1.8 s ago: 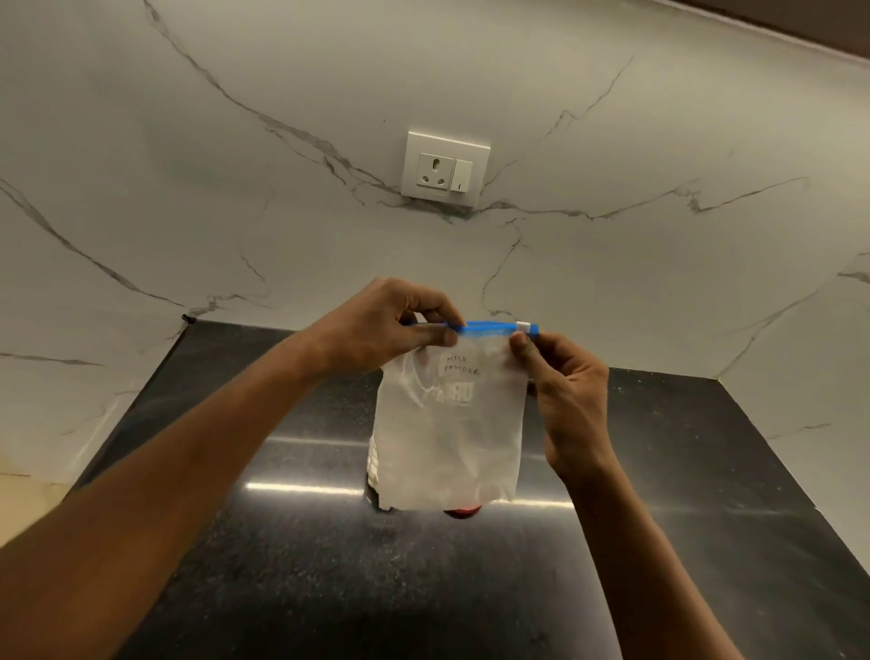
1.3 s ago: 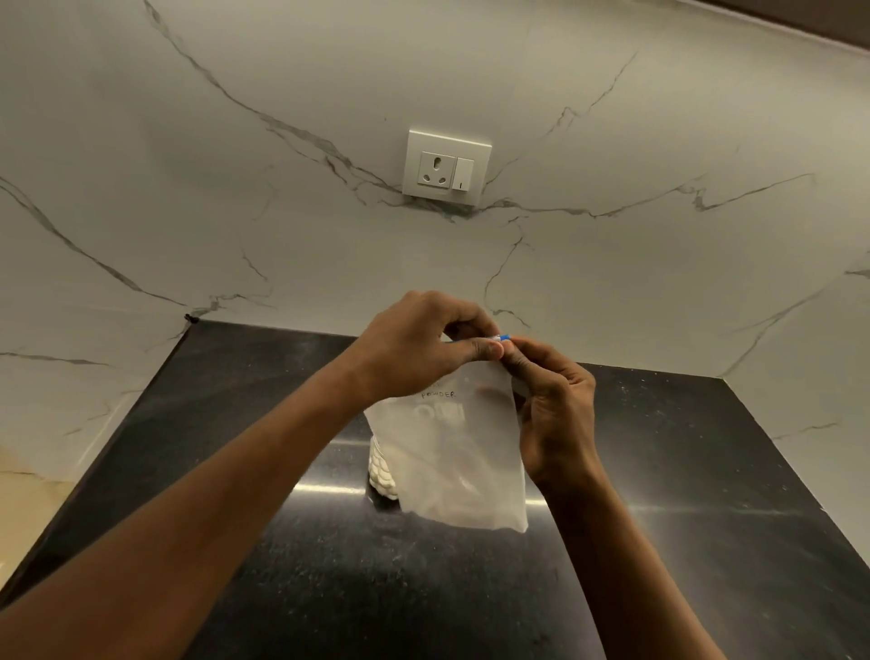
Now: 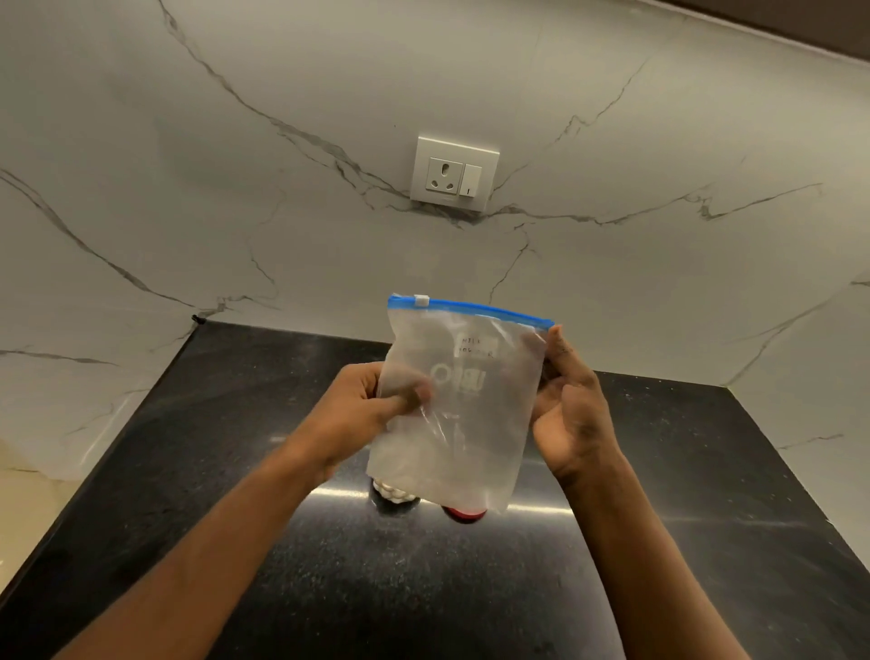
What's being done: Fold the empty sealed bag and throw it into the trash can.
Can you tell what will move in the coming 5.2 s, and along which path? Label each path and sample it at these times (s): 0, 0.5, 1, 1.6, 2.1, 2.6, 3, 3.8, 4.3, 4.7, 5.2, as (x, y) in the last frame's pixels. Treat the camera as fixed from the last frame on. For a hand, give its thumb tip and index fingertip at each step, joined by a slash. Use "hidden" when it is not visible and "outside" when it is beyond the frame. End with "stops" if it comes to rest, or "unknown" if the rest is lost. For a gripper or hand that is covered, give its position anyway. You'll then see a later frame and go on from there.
clear zip bag with blue seal: (458, 404) (455, 381) (454, 395) (464, 388) (426, 410) (417, 398) (426, 412) (448, 425) (454, 435) (446, 476) (132, 651)
left hand: (428, 390)/(431, 385) (397, 389)/(414, 369) (430, 410)/(424, 370) (440, 393)/(435, 384) (413, 376)/(434, 386) (414, 359)/(429, 368) (422, 367)/(426, 365) (414, 450)/(449, 406) (435, 415)/(440, 415) (410, 434)/(420, 431) (207, 517)/(202, 509)
right hand: (544, 329)/(518, 329) (503, 406)/(491, 379) (502, 416)/(493, 406) (468, 373)/(480, 356) (431, 418)/(451, 362) (434, 417)/(422, 362) (434, 412)/(438, 375) (471, 427)/(457, 414) (451, 430)/(450, 402) (433, 439)/(424, 442) (243, 575)/(236, 574)

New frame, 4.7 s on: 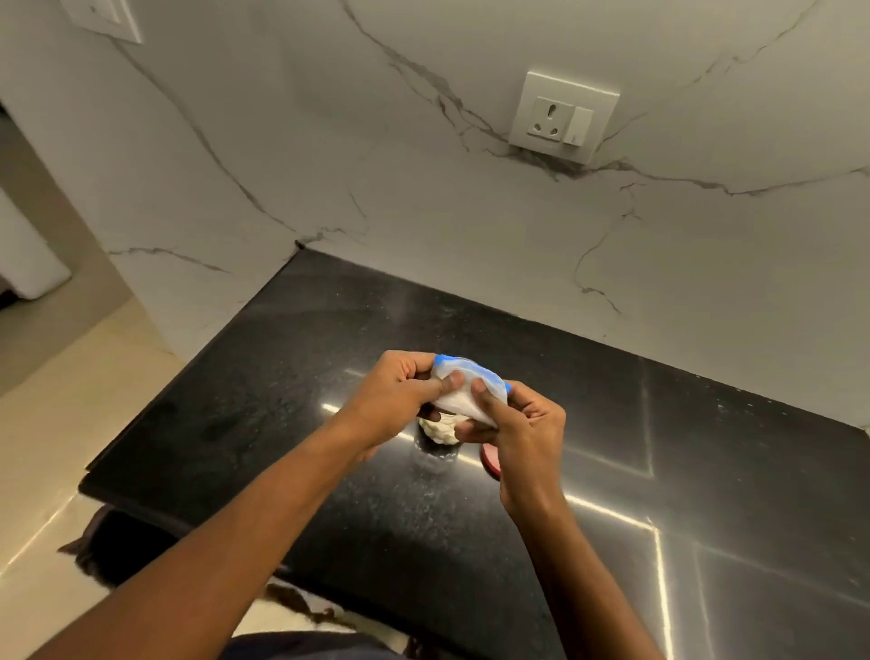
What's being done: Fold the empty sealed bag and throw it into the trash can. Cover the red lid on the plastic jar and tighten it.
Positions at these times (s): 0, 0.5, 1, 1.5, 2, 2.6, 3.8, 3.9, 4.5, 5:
clear zip bag with blue seal: (468, 388) (183, 447) outside (47, 549) (25, 565) (25, 565) hidden hidden hidden hidden
round red lid: (491, 460) (491, 460) (491, 460) (491, 460) (491, 460) (491, 460) (491, 460) (503, 447) (530, 384) (458, 379)
clear textured plastic jar of white powder: (440, 426) (440, 426) (440, 426) (440, 426) (440, 426) (440, 426) (440, 426) (440, 426) (457, 397) (445, 406)
left hand: (458, 372)/(469, 372) (272, 395)/(270, 388) outside (42, 566)/(38, 565) (71, 574)/(67, 573) outside (449, 446)/(421, 375) (464, 447)/(430, 370) (474, 430)/(450, 374) (469, 434)/(451, 375)
right hand: (480, 381)/(470, 382) (290, 449)/(285, 448) outside (127, 546)/(137, 550) (157, 548)/(168, 547) (18, 568)/(21, 564) (485, 456)/(516, 420) (485, 458)/(513, 414) (512, 383)/(536, 390) (434, 400)/(456, 358)

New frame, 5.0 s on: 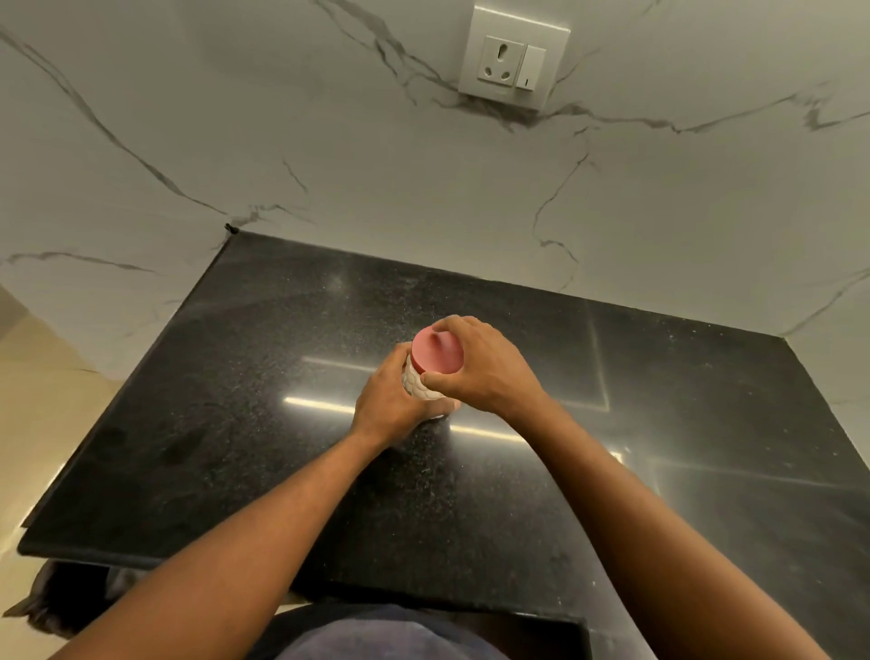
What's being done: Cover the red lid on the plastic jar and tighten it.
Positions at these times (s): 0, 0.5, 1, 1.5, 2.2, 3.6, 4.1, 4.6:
round red lid: (438, 351) (436, 355) (439, 358) (433, 358) (434, 359) (435, 354) (441, 356) (436, 280)
clear textured plastic jar of white powder: (426, 380) (431, 383) (432, 383) (425, 382) (424, 381) (421, 380) (432, 386) (429, 313)
left hand: (459, 404)/(430, 348) (459, 402)/(427, 348) (458, 402)/(425, 346) (459, 402)/(425, 345) (461, 404)/(427, 349) (463, 405)/(421, 362) (446, 425)/(402, 357) (422, 339)/(411, 292)
right hand: (420, 377)/(433, 329) (415, 328)/(469, 337) (411, 330)/(463, 339) (430, 380)/(407, 338) (439, 388)/(414, 330) (410, 380)/(434, 327) (421, 397)/(478, 337) (415, 322)/(451, 284)

